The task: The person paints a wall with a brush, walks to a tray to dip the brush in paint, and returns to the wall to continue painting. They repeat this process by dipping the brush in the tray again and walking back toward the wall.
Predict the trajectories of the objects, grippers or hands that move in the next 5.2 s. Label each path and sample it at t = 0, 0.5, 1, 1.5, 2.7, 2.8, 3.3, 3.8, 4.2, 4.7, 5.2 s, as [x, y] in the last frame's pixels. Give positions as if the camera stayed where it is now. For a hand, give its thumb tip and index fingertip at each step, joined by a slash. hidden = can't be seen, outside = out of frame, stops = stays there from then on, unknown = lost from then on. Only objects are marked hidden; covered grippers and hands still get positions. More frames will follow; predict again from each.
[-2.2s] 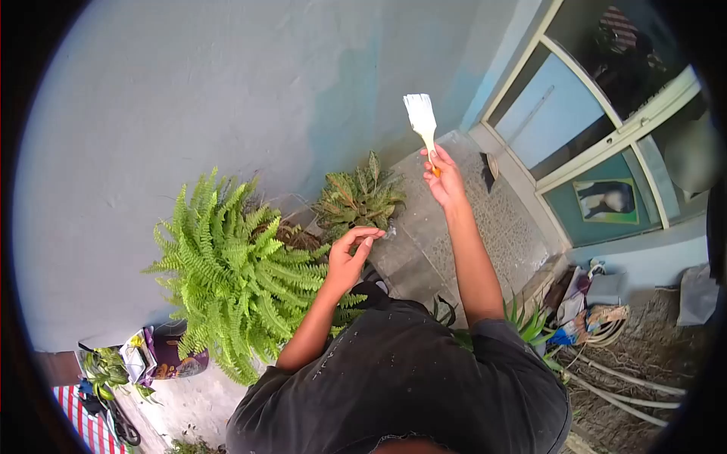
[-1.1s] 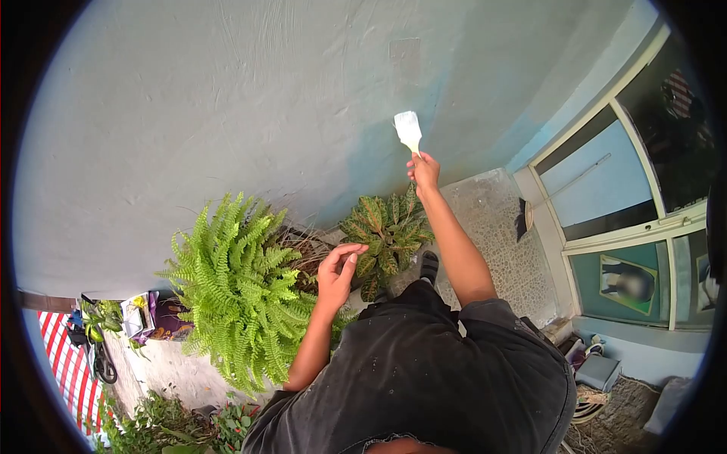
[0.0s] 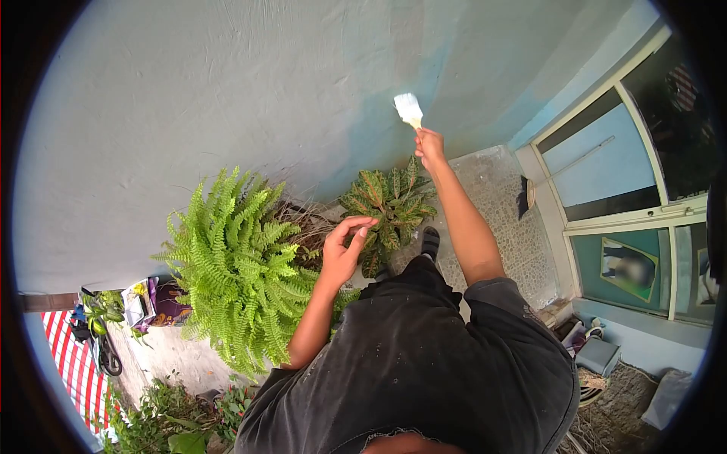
paintbrush with pale handle and orange tip: [412, 117] [457, 26] [440, 94] outside [477, 1] [454, 34] [467, 37] [455, 27] [433, 76] outside [415, 113]
left hand: [365, 229]/[370, 219] [367, 227]/[371, 217] [381, 211]/[385, 202] [390, 199]/[393, 190] [389, 207]/[394, 198] unknown
right hand: [415, 127]/[414, 127] [467, 48]/[459, 47] [444, 107]/[441, 107] [503, 6]/[493, 4] [486, 29]/[489, 12] [466, 67]/[465, 46] [489, 51]/[474, 36] [464, 48]/[462, 39] [441, 82]/[441, 77] [429, 26]/[434, 17] [420, 120]/[423, 116]

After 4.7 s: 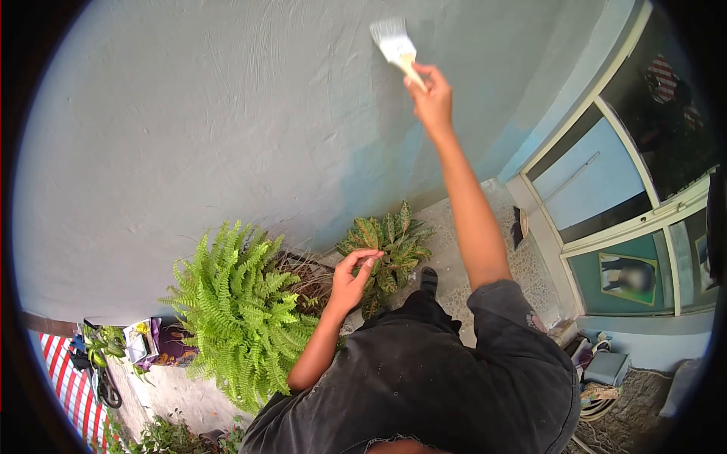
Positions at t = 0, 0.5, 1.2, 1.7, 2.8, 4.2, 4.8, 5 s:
paintbrush with pale handle and orange tip: [401, 54] [402, 162] [413, 102] [428, 91] [443, 30] [389, 175] [385, 58] [381, 143]
left hand: [371, 260]/[376, 251] [368, 267]/[372, 259] [376, 266]/[381, 257] [372, 263]/[377, 255] [373, 260]/[377, 252] [363, 268]/[367, 260] [361, 272]/[365, 263] [357, 275]/[360, 266]
right hand: [406, 82]/[410, 71] [407, 168]/[410, 164] [416, 122]/[419, 114] [433, 101]/[436, 93] [445, 52]/[445, 40] [392, 182]/[394, 174] [395, 85]/[397, 69] [386, 158]/[388, 147]

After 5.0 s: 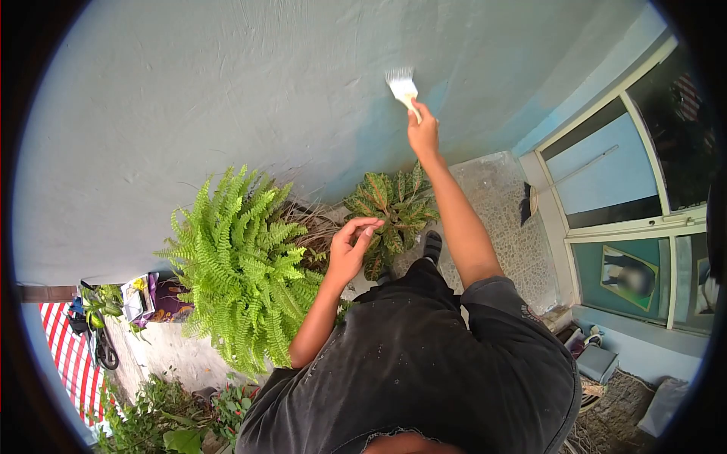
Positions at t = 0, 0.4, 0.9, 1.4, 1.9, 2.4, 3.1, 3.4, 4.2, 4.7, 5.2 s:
paintbrush with pale handle and orange tip: [406, 94] [408, 118] [400, 61] [391, 94] [447, 55] [436, 113] [447, 87] [447, 105] [446, 117] [506, 28] [461, 103]
left hand: [371, 230]/[376, 221] [374, 233]/[379, 224] [372, 235]/[377, 226] [363, 234]/[368, 225] [369, 231]/[374, 222] [368, 225]/[373, 216] [386, 208]/[389, 200] [417, 201]/[418, 191] [453, 184]/[453, 176] [454, 180]/[455, 172] [457, 179]/[458, 172]
right hand: [410, 110]/[413, 99] [414, 124]/[416, 116] [405, 83]/[407, 70] [396, 103]/[399, 93] [451, 74]/[456, 64] [441, 121]/[443, 114] [450, 105]/[451, 93] [452, 114]/[450, 105] [453, 124]/[452, 115] [514, 48]/[513, 35] [467, 113]/[467, 108]

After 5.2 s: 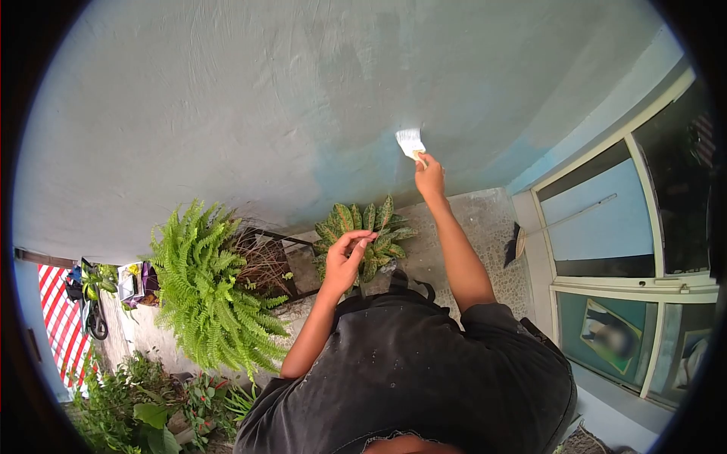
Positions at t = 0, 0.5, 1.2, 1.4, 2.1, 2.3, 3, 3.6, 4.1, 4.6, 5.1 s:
paintbrush with pale handle and orange tip: [415, 149] [421, 65] [413, 102] [442, 43] [397, 150] [401, 99] [397, 162] [344, 233] [214, 306] [177, 379] [152, 366]
left hand: [365, 241]/[370, 233] [368, 241]/[373, 233] [370, 245]/[375, 235] [372, 244]/[376, 235] [360, 243]/[364, 235] [355, 241]/[359, 232] [349, 248]/[351, 240] [305, 285]/[308, 276] [223, 379]/[221, 372] [219, 422]/[216, 417] [184, 407]/[182, 403]
right hand: [419, 161]/[422, 154] [427, 90]/[429, 73] [422, 114]/[424, 103] [442, 76]/[445, 59] [400, 159]/[401, 150] [412, 113]/[414, 102] [400, 176]/[403, 167] [353, 255]/[356, 237] [231, 326]/[224, 307] [192, 388]/[183, 377] [161, 370]/[159, 366]

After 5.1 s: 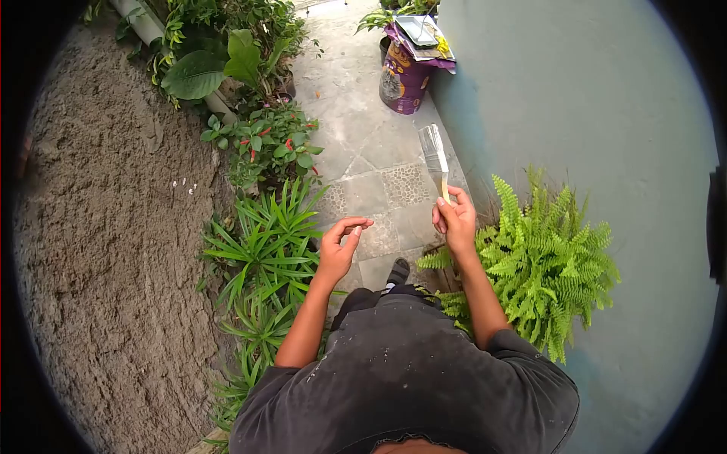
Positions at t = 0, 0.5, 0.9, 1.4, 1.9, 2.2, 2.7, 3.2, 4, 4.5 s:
paintbrush with pale handle and orange tip: [438, 169] [436, 110] [408, 61] [417, 32] [405, 24] [397, 10] [413, 6] [410, 15] [411, 10] [399, 12]
left hand: [360, 230]/[364, 221] [341, 148]/[346, 143] [308, 89]/[314, 87] [328, 44]/[333, 42] [360, 14]/[365, 14] [372, 5]/[376, 6] outside outside stops
right hand: [440, 197]/[440, 188] [433, 128]/[431, 126] [403, 76]/[405, 72] [416, 40]/[420, 39] [412, 25]/[415, 25] [403, 8]/[407, 9] [415, 3]/[418, 4] [413, 12]/[416, 13] [412, 9]/[416, 10] [399, 14]/[400, 11]

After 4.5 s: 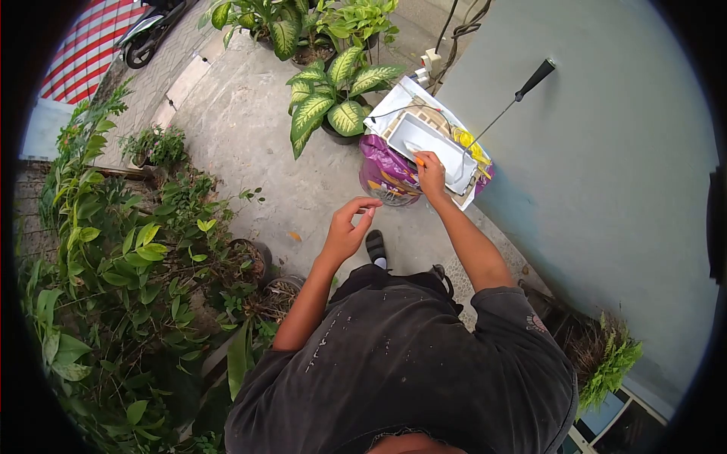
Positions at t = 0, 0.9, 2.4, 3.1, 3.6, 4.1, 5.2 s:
paintbrush with pale handle and orange tip: [416, 154] [446, 153] [538, 431] outside [542, 453] [571, 435] [609, 396]
left hand: [372, 211]/[379, 203] [379, 214]/[386, 206] [574, 371]/[574, 371] [551, 424]/[549, 425] [553, 440]/[552, 439] [581, 427]/[581, 427] [608, 398]/[608, 397]
right hand: [418, 160]/[416, 153] [460, 165]/[457, 164] [527, 435]/[531, 432] outside outside [563, 439]/[565, 436] [604, 401]/[605, 398]

